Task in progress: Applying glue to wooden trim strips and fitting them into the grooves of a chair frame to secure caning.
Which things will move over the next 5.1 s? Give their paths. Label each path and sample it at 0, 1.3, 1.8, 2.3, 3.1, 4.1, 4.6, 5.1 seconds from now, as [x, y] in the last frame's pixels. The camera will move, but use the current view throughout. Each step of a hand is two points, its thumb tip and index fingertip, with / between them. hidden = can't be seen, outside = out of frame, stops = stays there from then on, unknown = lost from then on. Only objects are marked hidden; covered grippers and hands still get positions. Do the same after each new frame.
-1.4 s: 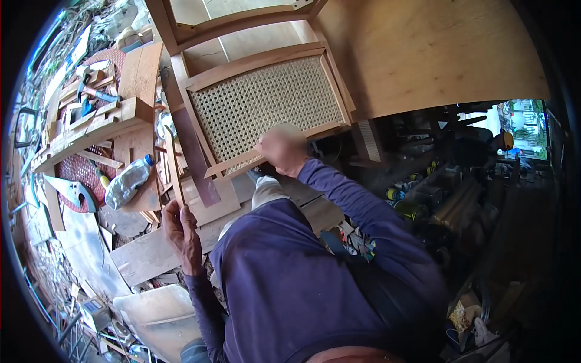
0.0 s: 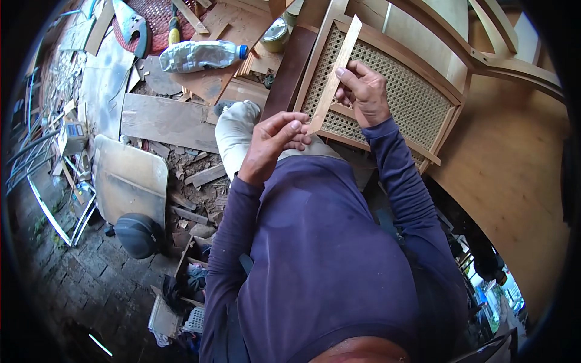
short mitred wooden trim strip: [334, 76] [354, 82] [355, 90] [357, 99] [353, 101] [326, 114] [337, 108] [324, 107]
long reddish-brown sanding block: [289, 73] [289, 73] [289, 73] [289, 73] [289, 73] [289, 73] [291, 70] [280, 96]
left hand: [296, 123]/[305, 119] [313, 118]/[309, 104] [295, 113]/[298, 96] [297, 106]/[296, 90] [287, 105]/[293, 91] [302, 104]/[303, 98] [290, 102]/[280, 85] [280, 109]/[277, 84]
right hand: [338, 69]/[334, 71] [363, 77]/[362, 77] [365, 88]/[356, 80] [364, 99]/[358, 88] [362, 100]/[355, 90] [328, 119]/[324, 96] [337, 113]/[335, 98] [323, 112]/[324, 102]

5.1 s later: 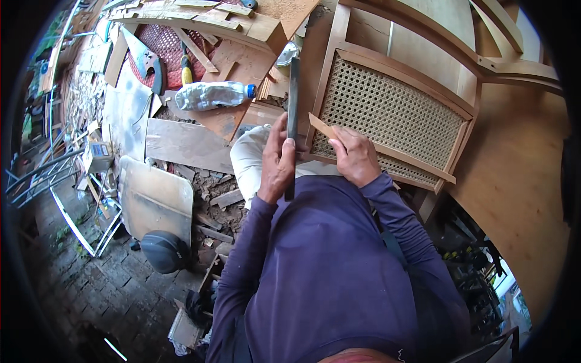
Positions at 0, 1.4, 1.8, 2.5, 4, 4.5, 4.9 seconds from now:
short mitred wooden trim strip: [334, 136] [342, 128] [335, 135] [330, 137] [347, 142] [341, 145] [338, 137]
long reddish-brown sanding block: [292, 127] [304, 145] [303, 143] [296, 145] [300, 151] stops
left hand: [292, 141]/[288, 116] [308, 148]/[301, 140] [307, 143]/[282, 116] [302, 144]/[276, 117] [307, 150]/[281, 121] [311, 144]/[285, 115] [309, 148]/[281, 119]
right hand: [333, 141]/[334, 130] [342, 137]/[344, 123] [335, 142]/[337, 129] [331, 143]/[331, 130] [347, 148]/[348, 134] [341, 150]/[343, 139] [338, 145]/[339, 133]

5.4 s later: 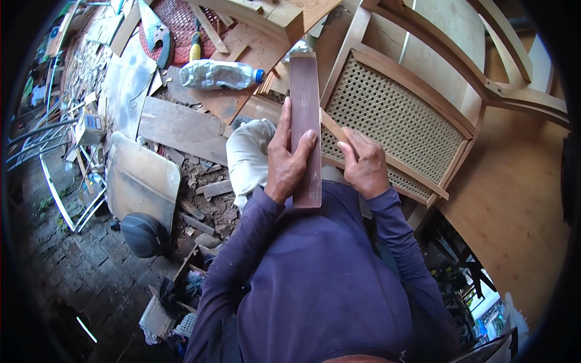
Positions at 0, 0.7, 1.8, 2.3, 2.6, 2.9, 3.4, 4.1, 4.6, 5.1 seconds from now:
short mitred wooden trim strip: [342, 136] [349, 132] [338, 142] [346, 140] [348, 139] [345, 141] [346, 140] [359, 134] [350, 142] [390, 152]
long reddish-brown sanding block: [306, 131] [313, 138] [301, 136] [297, 140] [302, 140] [311, 136] [313, 133] [321, 135] [316, 122] [306, 119]
left hand: [311, 132]/[286, 97] [316, 144]/[293, 109] [304, 138]/[281, 103] [302, 144]/[280, 109] [306, 145]/[283, 112] [315, 141]/[291, 106] [313, 140]/[291, 107] [319, 145]/[294, 109] [318, 131]/[292, 94] [294, 137]/[286, 112]
right hand: [343, 143]/[344, 131] [347, 139]/[350, 127] [337, 148]/[340, 134] [347, 146]/[349, 131] [348, 146]/[351, 131] [345, 146]/[348, 132] [346, 146]/[348, 133] [356, 138]/[360, 124] [350, 147]/[352, 133] [374, 158]/[369, 139]

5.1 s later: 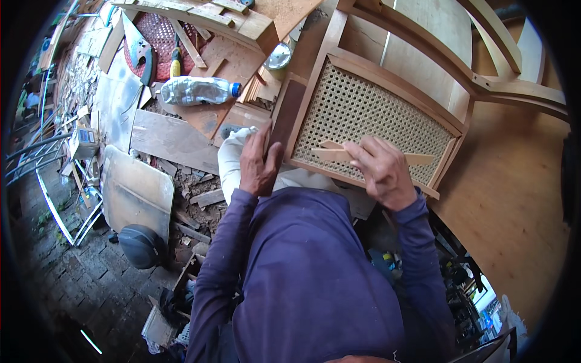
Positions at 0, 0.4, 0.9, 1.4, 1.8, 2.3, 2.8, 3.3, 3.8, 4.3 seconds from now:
short mitred wooden trim strip: [372, 157] [360, 161] [369, 165] [308, 109] [328, 121] [333, 119] [287, 115] [262, 113] [241, 124] [234, 129]
plastic glue bottle with blue cap: [200, 91] [200, 91] [200, 91] [200, 91] [200, 91] [200, 91] [200, 91] [186, 125] [171, 128] [175, 123]
left hand: [276, 146]/[267, 121] [311, 166]/[314, 152] [327, 187]/[322, 178] [294, 157]/[288, 152] [312, 163]/[312, 162] [271, 141]/[270, 127] [201, 107]/[205, 84] [189, 112]/[188, 98] [174, 127]/[167, 111] [180, 120]/[172, 114]
right hand: [356, 164]/[350, 145] [349, 165]/[344, 151] [340, 184]/[337, 177] [362, 90]/[366, 73] [340, 111]/[328, 99] [339, 121]/[323, 111] [290, 122]/[281, 109] [265, 122]/[257, 107] [242, 140]/[231, 127] [238, 145]/[229, 133]

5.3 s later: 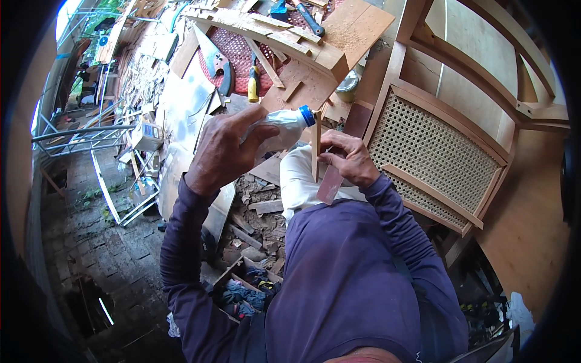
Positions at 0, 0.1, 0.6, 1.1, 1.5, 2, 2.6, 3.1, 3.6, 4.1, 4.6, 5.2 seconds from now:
short mitred wooden trim strip: [316, 145] [317, 145] [317, 144] [316, 142] [319, 141] [319, 141] [327, 132] [332, 127] [336, 122] [350, 122] [352, 135] [363, 123]
plastic glue bottle with blue cap: [271, 132] [272, 132] [275, 136] [275, 144] [277, 150] [278, 160] [283, 168] [284, 170] [281, 178] [277, 184] [260, 138] [272, 107]
left hand: [272, 132]/[263, 122] [273, 132]/[265, 123] [279, 135]/[266, 130] [280, 142]/[267, 135] [284, 148]/[268, 144] [286, 161]/[272, 156] [291, 167]/[277, 162] [292, 172]/[279, 165] [290, 179]/[277, 176] [283, 184]/[271, 180] [266, 139]/[266, 124] [315, 126]/[324, 130]
right hand: [319, 160]/[317, 149] [319, 160]/[316, 149] [318, 159]/[316, 145] [320, 157]/[313, 144] [320, 154]/[316, 145] [321, 154]/[317, 149] [328, 148]/[322, 142] [332, 144]/[326, 137] [334, 141]/[328, 133] [348, 132]/[341, 116] [366, 128]/[357, 109] [370, 127]/[359, 111]

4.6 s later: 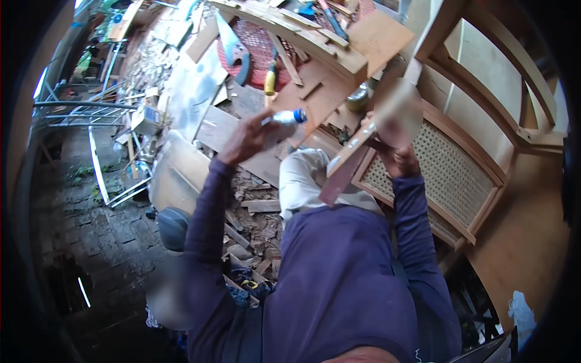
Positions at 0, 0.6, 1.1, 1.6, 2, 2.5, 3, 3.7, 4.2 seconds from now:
short mitred wooden trim strip: [363, 136] [375, 126] [364, 134] [385, 133] [384, 130] [382, 131] [386, 126] [383, 118] [381, 125]
plastic glue bottle with blue cap: [271, 128] [286, 100] stops
left hand: [276, 130]/[277, 116] [330, 122]/[336, 128] [347, 152]/[353, 153] [370, 167]/[378, 146] [373, 162]/[382, 139] [371, 161]/[382, 139] [373, 158]/[381, 136] [368, 153]/[375, 131] [370, 154]/[380, 133]
right hand: [378, 131]/[370, 112] [382, 131]/[372, 115] [377, 137]/[367, 123] [429, 122]/[433, 112] [428, 117]/[429, 113] [424, 118]/[428, 111] [407, 107]/[417, 99] [378, 146]/[384, 130] [353, 179]/[372, 161]

